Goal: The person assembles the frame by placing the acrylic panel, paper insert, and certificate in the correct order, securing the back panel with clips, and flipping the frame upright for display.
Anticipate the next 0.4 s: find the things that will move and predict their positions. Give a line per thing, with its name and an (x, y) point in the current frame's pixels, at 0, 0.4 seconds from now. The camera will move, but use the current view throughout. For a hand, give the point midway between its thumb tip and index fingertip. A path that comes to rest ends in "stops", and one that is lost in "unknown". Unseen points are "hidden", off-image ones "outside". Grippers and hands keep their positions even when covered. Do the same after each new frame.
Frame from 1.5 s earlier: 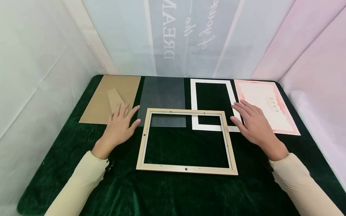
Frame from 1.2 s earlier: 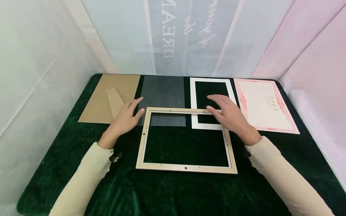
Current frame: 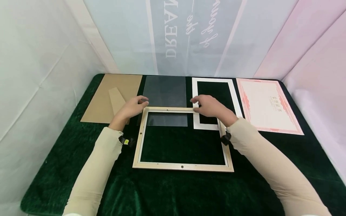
right hand: (194, 105) (186, 100)

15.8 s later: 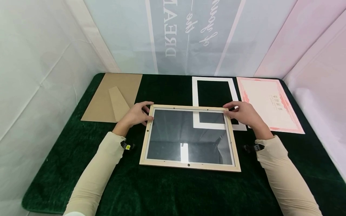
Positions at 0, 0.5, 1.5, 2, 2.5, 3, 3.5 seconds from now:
wooden picture frame: (190, 136) (185, 134) (185, 134) (184, 134) (186, 134) (187, 129) hidden
clear acrylic panel: (190, 136) (185, 134) (185, 134) (184, 134) (186, 134) (187, 129) hidden
white paper mat border: (216, 102) (216, 102) (216, 102) (216, 100) (219, 98) (233, 97) hidden
right hand: (228, 110) (232, 108) (241, 109) (242, 102) (247, 97) (263, 94) unknown

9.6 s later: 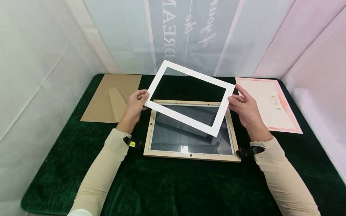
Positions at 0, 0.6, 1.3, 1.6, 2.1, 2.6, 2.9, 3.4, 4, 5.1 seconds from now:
white paper mat border: (190, 97) (191, 96) (190, 105) (187, 112) (187, 114) (190, 121) (193, 124) (192, 126) stops
left hand: (151, 92) (152, 92) (152, 92) (151, 91) (150, 89) (155, 99) (157, 104) (158, 107) (155, 106) (161, 116)
right hand: (236, 90) (236, 90) (235, 93) (231, 96) (229, 97) (230, 103) (232, 106) (231, 108) (232, 109) (229, 113)

